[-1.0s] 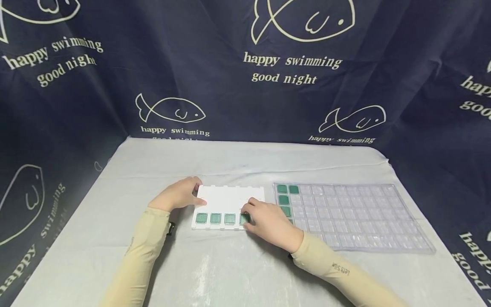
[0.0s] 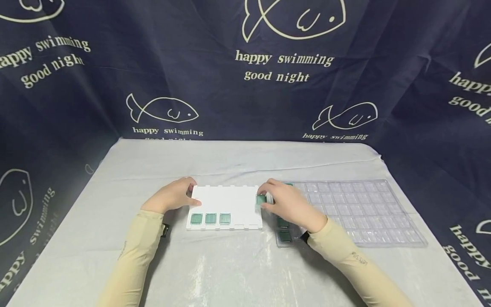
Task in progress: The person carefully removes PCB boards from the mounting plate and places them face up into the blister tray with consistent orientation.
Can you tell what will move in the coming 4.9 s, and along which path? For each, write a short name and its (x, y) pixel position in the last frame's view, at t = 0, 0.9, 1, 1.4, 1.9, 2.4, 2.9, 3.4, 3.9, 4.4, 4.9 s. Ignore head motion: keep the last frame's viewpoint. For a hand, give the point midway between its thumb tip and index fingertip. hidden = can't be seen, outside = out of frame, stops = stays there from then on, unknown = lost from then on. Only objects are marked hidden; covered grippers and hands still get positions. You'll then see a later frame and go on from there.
small green square PCB: (262, 200) (288, 191) (289, 190) (290, 194) stops
right hand: (265, 202) (292, 192) (294, 193) (296, 196) stops

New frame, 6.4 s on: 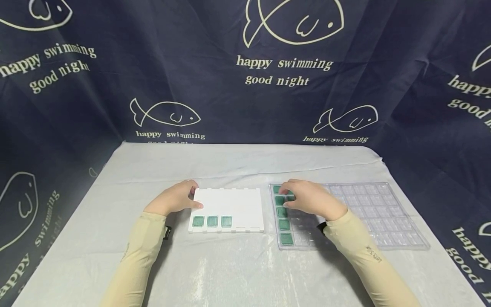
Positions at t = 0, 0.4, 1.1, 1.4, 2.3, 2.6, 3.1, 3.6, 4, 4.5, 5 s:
right hand: (287, 201) (283, 203) (273, 205) (267, 203) (249, 199) (248, 199) (239, 202) (229, 211) (227, 215) (226, 220) (229, 222)

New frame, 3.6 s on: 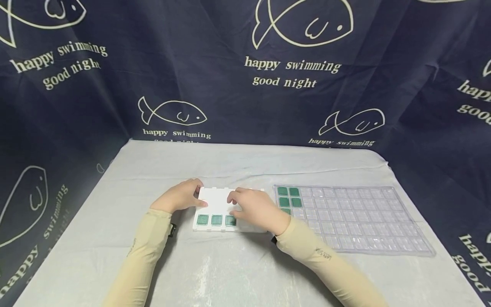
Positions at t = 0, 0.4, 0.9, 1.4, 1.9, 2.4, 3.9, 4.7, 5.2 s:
right hand: (234, 210) (232, 214) (231, 219) (233, 221) stops

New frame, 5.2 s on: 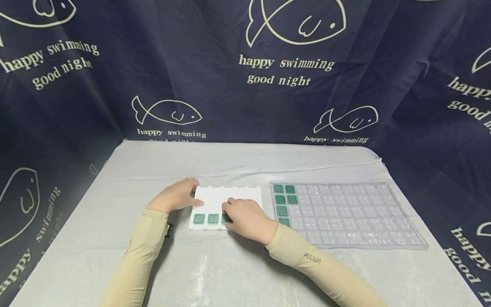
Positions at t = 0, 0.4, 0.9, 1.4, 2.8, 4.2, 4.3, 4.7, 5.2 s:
small green square PCB: (226, 218) (226, 218) (226, 218) (226, 218) (229, 214) (250, 212) (253, 212) (265, 219) (286, 221)
right hand: (231, 221) (231, 221) (231, 221) (231, 221) (233, 215) (254, 214) (257, 215) (269, 221) (288, 224)

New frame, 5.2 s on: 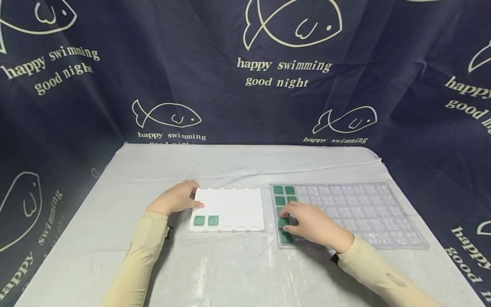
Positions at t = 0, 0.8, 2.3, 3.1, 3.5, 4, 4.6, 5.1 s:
small green square PCB: (285, 222) (298, 212) (294, 211) stops
right hand: (288, 225) (303, 214) (298, 212) (298, 213) (299, 212) (297, 212) (285, 212) (270, 213)

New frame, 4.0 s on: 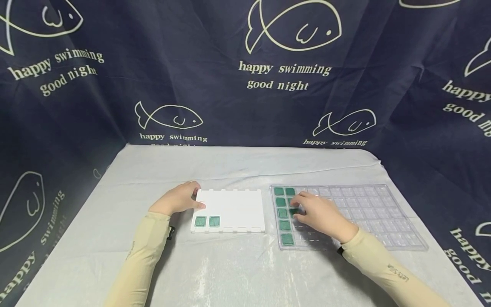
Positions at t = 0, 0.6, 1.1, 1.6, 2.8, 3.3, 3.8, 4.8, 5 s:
right hand: (298, 213) (286, 213) (271, 214) (254, 213) (221, 219) (219, 223) (217, 224) (220, 221) (221, 221)

